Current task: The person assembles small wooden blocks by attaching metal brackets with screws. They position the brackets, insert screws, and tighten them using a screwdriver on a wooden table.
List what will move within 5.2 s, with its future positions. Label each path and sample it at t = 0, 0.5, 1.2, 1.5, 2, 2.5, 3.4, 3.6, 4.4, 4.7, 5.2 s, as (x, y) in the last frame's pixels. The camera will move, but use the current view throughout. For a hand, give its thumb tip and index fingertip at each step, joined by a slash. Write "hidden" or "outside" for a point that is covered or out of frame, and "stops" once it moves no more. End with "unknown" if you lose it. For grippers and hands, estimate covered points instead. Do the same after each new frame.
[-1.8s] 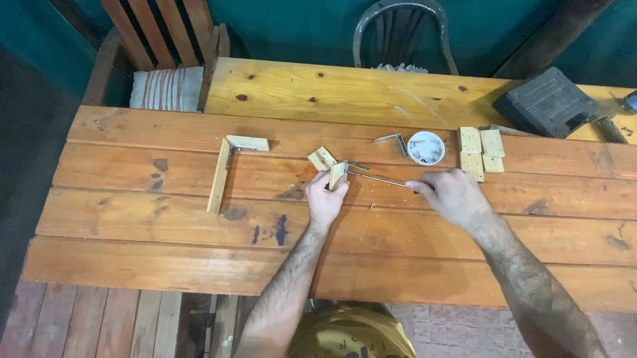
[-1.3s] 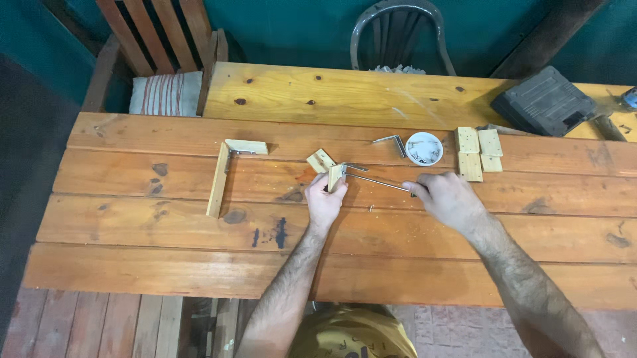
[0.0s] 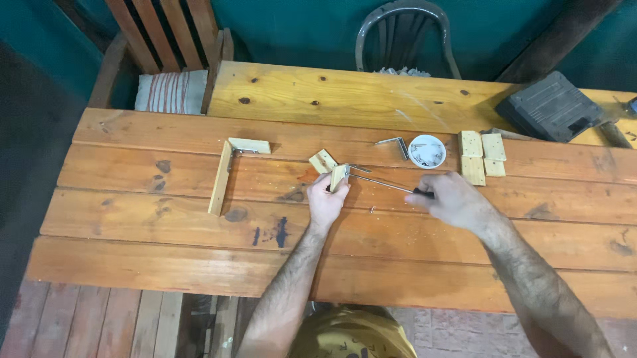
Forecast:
long wooden block with metal bracket: (339, 177) (339, 177) (339, 177) (340, 177) (341, 178) (342, 178) (334, 184) stops
small metal screw: (373, 209) (373, 209) (373, 209) (373, 209) (373, 209) (373, 209) (373, 209) (373, 209) hidden hidden (360, 195)
left hand: (346, 181)/(344, 181) (345, 181)/(343, 183) (346, 182)/(343, 185) (346, 181)/(344, 184) (349, 182)/(345, 185) (348, 184)/(344, 187) (339, 176)/(339, 169) (343, 181)/(343, 170) stops
right hand: (410, 198)/(422, 202) (411, 197)/(418, 196) (413, 195)/(422, 197) (407, 196)/(418, 212) (409, 195)/(425, 208) (412, 207)/(426, 204) (409, 205)/(416, 200) (401, 202)/(413, 198) (372, 214)/(368, 210) (372, 214)/(369, 214) (363, 198)/(362, 196)

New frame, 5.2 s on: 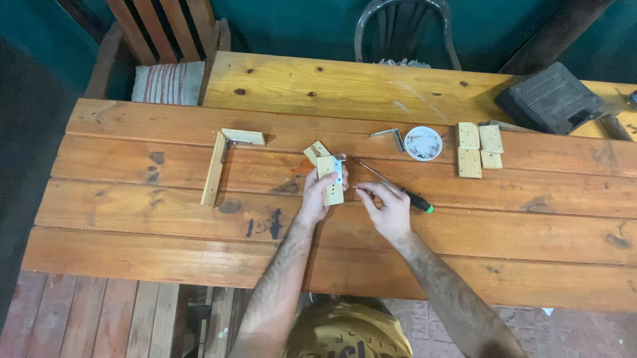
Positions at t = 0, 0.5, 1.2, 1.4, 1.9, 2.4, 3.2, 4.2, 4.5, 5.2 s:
small metal screw: (355, 187) (341, 181) (340, 182) (342, 181) (344, 184) (339, 177) (331, 169) (336, 173) stops
left hand: (339, 174)/(340, 165) (341, 174)/(342, 166) (326, 167)/(334, 163) (321, 162)/(337, 160) (323, 165)/(334, 167) (322, 166)/(343, 167) (304, 158)/(325, 155) (307, 156)/(333, 157) (310, 159)/(337, 162) (308, 159)/(338, 161)
right hand: (358, 190)/(357, 187) (343, 184)/(345, 182) (339, 184)/(343, 179) (341, 183)/(344, 181) (341, 186)/(342, 182) (367, 191)/(372, 182) (415, 196)/(416, 185) (408, 187)/(412, 185) (410, 185)/(410, 180) (407, 193)/(413, 193)

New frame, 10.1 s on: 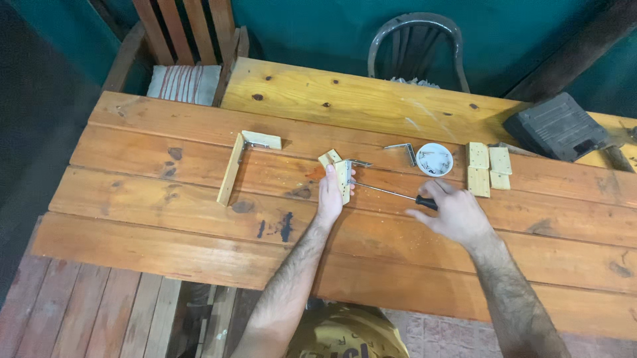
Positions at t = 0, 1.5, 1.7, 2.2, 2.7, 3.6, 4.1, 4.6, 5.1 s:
long wooden block with metal bracket: (342, 181) (343, 180) (341, 181) (343, 181) (343, 182) (345, 183) (344, 183) (345, 184) (358, 196)
screwdriver with black and green handle: (403, 196) (403, 196) (405, 198) (406, 197) (411, 198) (421, 200) (416, 199) (405, 188) (423, 199)
left hand: (327, 165)/(354, 172) (329, 166)/(354, 173) (327, 165)/(354, 172) (330, 166)/(354, 173) (329, 165)/(355, 173) (332, 167)/(357, 176) (329, 166)/(357, 173) (328, 164)/(353, 173) (359, 176)/(366, 173)
right hand: (413, 211)/(421, 196) (414, 203)/(423, 203) (410, 213)/(419, 198) (415, 211)/(423, 200) (414, 212)/(422, 204) (419, 206)/(427, 209) (416, 208)/(420, 206) (408, 203)/(416, 194) (380, 187)/(383, 176)

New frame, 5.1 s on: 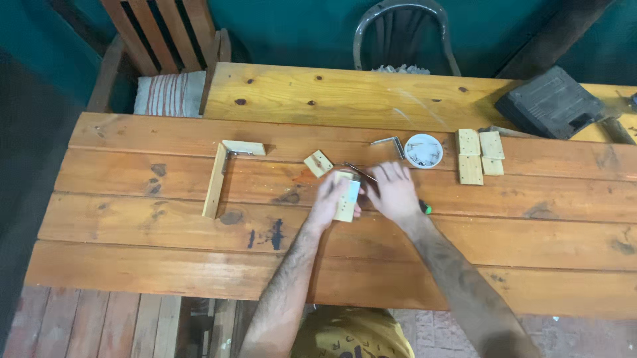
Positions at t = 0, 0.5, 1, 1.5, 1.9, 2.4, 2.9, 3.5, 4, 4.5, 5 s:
long wooden block with metal bracket: (346, 199) (345, 215) (338, 202) (341, 205) (342, 210) (354, 210) (340, 215) (351, 213) (360, 212) stops
short wooden block with dark knot: (318, 163) (318, 163) (333, 156) (356, 160) (344, 175) (348, 174) (343, 181) (340, 178) stops
left hand: (345, 179)/(353, 174) (357, 196)/(360, 186) (342, 178)/(343, 171) (347, 180)/(343, 173) (353, 186)/(349, 170) (354, 180)/(350, 171) (348, 184)/(341, 175) (344, 180)/(338, 167) (350, 182)/(343, 168) stops
right hand: (369, 187)/(371, 175) (326, 185)/(321, 158) (337, 169)/(334, 147) (356, 166)/(356, 152) (354, 185)/(347, 174) (355, 184)/(354, 173) (358, 189)/(355, 179) (353, 185)/(356, 176) (353, 187)/(356, 180) (350, 187)/(351, 182) (349, 187)/(351, 180)

